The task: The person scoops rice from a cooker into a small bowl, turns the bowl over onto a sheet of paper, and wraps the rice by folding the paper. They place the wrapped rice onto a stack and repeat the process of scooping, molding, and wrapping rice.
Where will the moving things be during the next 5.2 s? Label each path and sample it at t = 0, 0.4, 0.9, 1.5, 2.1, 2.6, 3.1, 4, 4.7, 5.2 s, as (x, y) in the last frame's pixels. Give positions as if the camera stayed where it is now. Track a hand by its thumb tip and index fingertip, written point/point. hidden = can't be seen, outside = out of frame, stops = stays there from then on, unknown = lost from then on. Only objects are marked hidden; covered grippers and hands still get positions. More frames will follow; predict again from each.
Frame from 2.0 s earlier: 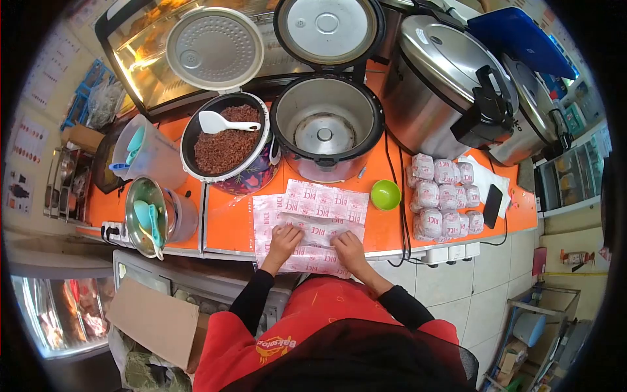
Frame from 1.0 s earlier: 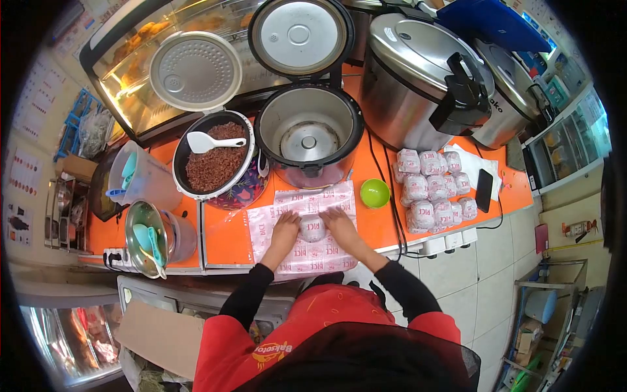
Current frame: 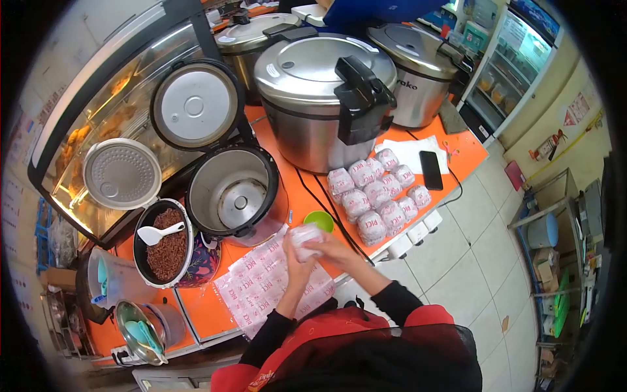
small green bowl: (319, 220) (319, 220) (318, 226) (262, 274) (208, 298) (194, 293) (196, 286) (192, 292) (198, 289) (192, 292)
white rice paddle: (157, 233) (157, 233) (157, 233) (157, 233) (145, 231) (167, 253) (143, 236) (170, 214) (168, 207) (159, 214)
rice packet in pink printed paper: (306, 240) (385, 154) (377, 156) hidden hidden hidden hidden (373, 160) stops
left hand: (312, 255)/(291, 235) (286, 285)/(271, 268) (315, 240)/(303, 229) (233, 271)/(257, 261) (183, 313)/(191, 291) (168, 309)/(175, 286) (174, 306)/(182, 284) stops
right hand: (306, 243)/(301, 228) (381, 158)/(395, 148) (375, 160)/(385, 147) (236, 196)/(235, 196) (150, 225)/(151, 220) (168, 240)/(166, 237) (146, 227)/(149, 223) (172, 230)/(171, 225) (169, 227)/(171, 224) (161, 228)/(160, 225)

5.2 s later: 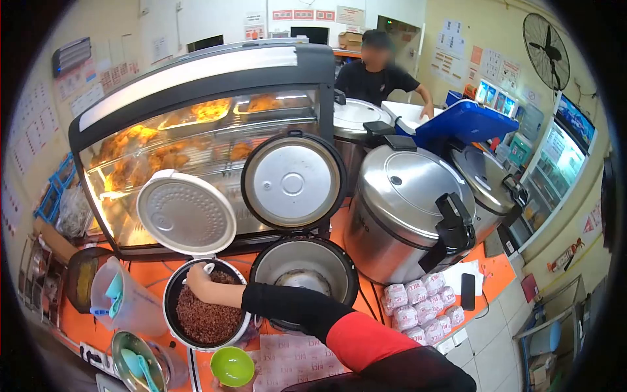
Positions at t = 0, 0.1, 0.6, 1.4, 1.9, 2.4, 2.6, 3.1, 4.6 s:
small green bowl: (232, 367) (233, 366) (232, 365) (207, 370) (185, 306) (202, 308) (197, 307) (184, 298) (181, 316)
white rice paddle: (207, 269) (205, 270) (195, 270) (206, 310) (219, 284) (210, 298) (201, 300) (187, 290) (195, 305)
molded portion of red rice: hidden hidden hidden hidden hidden hidden hidden (185, 294) (172, 307)
left hand: (213, 377)/(226, 355) (213, 374)/(226, 353) (211, 370)/(225, 349) (187, 376)/(197, 358) (196, 310)/(174, 299) (200, 292)/(186, 292) (190, 289)/(190, 294) (168, 294)/(172, 293) (167, 313)/(171, 301)
right hand: (204, 283)/(203, 279) (204, 288)/(203, 283) (201, 288)/(198, 284) (214, 316)/(212, 311) (228, 282)/(230, 278) (224, 317)/(227, 314) (216, 320)/(213, 303) (211, 303)/(201, 286) (208, 311)/(218, 304)

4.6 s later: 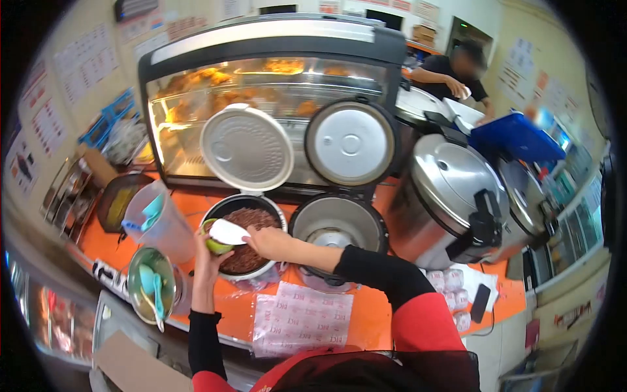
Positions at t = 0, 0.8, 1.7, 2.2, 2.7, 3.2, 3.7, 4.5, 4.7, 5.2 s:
small green bowl: (217, 239) (218, 258) (311, 323) (377, 296) stops
white rice paddle: (232, 233) (251, 227) stops
molded portion of red rice: (211, 228) (215, 258) (288, 310) (315, 326) (315, 326) (315, 326) hidden hidden hidden hidden
left hand: (205, 232)/(211, 224) (209, 281)/(197, 265) (310, 349)/(290, 321) (303, 353)/(300, 348) (303, 351)/(301, 347) (297, 352)/(297, 347) (287, 322)/(287, 321) (289, 333)/(279, 328) (284, 334)/(275, 328) (289, 318)/(286, 310)
right hand: (245, 238)/(255, 235) (232, 279)/(228, 240) (311, 336)/(311, 313) (369, 309)/(384, 301) (336, 358)/(337, 352) (335, 347)/(335, 342) (348, 331)/(348, 327) (347, 328)/(350, 320) (345, 328)/(348, 319) (327, 332)/(336, 315)

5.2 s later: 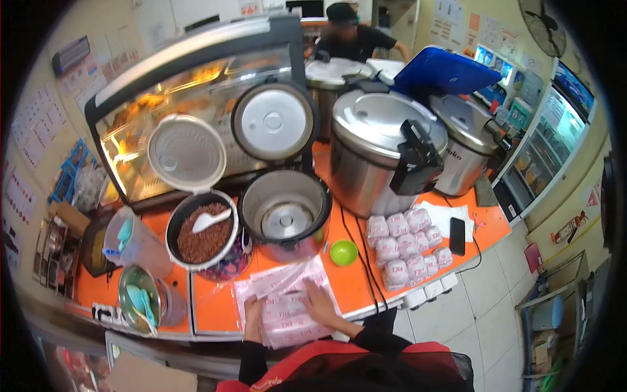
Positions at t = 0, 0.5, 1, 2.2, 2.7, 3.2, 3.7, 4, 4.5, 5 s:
small green bowl: (343, 253) (343, 253) (343, 253) (343, 253) (343, 253) (343, 253) (343, 253) (343, 253) (341, 258) (232, 280)
pink printed rice wrapping paper: (287, 299) (287, 296) (292, 298) (296, 295) (295, 294) (300, 299) (353, 264) (431, 236) (424, 237) (424, 237)
left hand: (267, 296)/(263, 290) (275, 312)/(269, 305) (298, 317)/(292, 305) (280, 314)/(280, 309) (279, 296)/(280, 281) (307, 310)/(288, 291) (358, 274)/(347, 257) (339, 269)/(321, 265) (333, 265)/(333, 261) (215, 280)/(237, 267)
right hand: (304, 299)/(308, 280) (292, 277)/(288, 272) (310, 306)/(301, 300) (317, 298)/(316, 293) (309, 285)/(299, 274) (310, 310)/(309, 284) (355, 268)/(353, 254) (426, 237)/(433, 230) (427, 223)/(440, 218) (210, 218)/(205, 215)

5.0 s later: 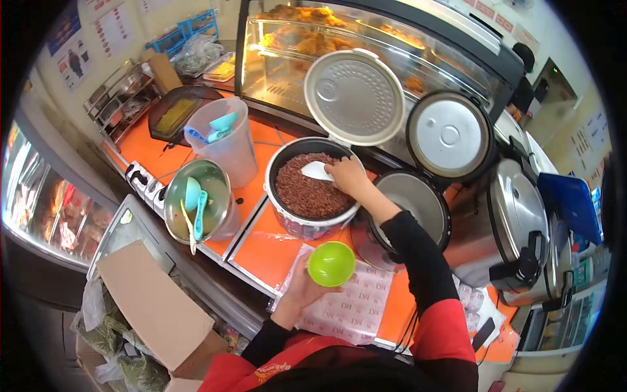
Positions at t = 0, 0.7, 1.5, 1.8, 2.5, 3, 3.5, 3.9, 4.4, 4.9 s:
small green bowl: (331, 265) (306, 244) (249, 244) (295, 238) (278, 232) (303, 175) (313, 192) (306, 176) (295, 166) (250, 161)
white rice paddle: (319, 171) (327, 180) (313, 162) (306, 177) (324, 176) (342, 166) (330, 177) (315, 171) (313, 163) (330, 175)
molded portion of red rice: hidden hidden hidden hidden hidden hidden hidden hidden (294, 161) (251, 156)
left hand: (312, 251)/(342, 252) (282, 238)/(304, 229) (226, 244)/(252, 231) (269, 240)/(294, 230) (258, 231)/(275, 218) (314, 183)/(299, 161) (327, 174)/(309, 167) (311, 158)/(301, 162) (284, 159)/(289, 151) (232, 162)/(243, 150)
right hand: (336, 177)/(333, 171) (330, 183)/(339, 181) (317, 162)/(319, 158) (308, 175)/(309, 174) (332, 170)/(333, 171) (351, 178)/(353, 178) (339, 196)/(339, 196) (318, 200)/(324, 188) (328, 172)/(331, 182) (339, 177)/(347, 176)

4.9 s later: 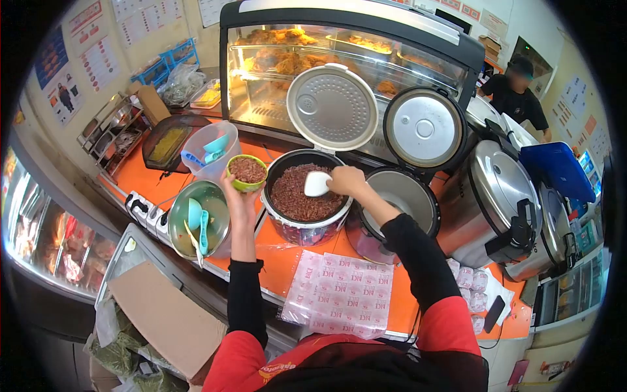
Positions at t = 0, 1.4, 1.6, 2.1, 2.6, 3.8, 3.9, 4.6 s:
small green bowl: (246, 173) (280, 187) (287, 188) (282, 182) (282, 195) (367, 311) (368, 311) (351, 295)
white rice paddle: (320, 183) (310, 166) (300, 182) (298, 185) (305, 184) stops
molded portion of red rice: (247, 170) (281, 185) (281, 181) (279, 173) (278, 193) (365, 310) (366, 309) (360, 301)
left hand: (230, 176)/(239, 166) (263, 185)/(268, 176) (277, 180)/(278, 176) (276, 182)/(271, 172) (263, 206)/(268, 189) (341, 300)/(332, 274) (340, 299)/(331, 273) (334, 308)/(331, 275)
right hand: (328, 181)/(334, 180) (318, 172)/(325, 169) (312, 199)/(309, 188) (309, 187)/(313, 198) (306, 221)/(305, 185) (389, 308)/(364, 304) (390, 308)/(365, 303) (349, 309)/(349, 286)

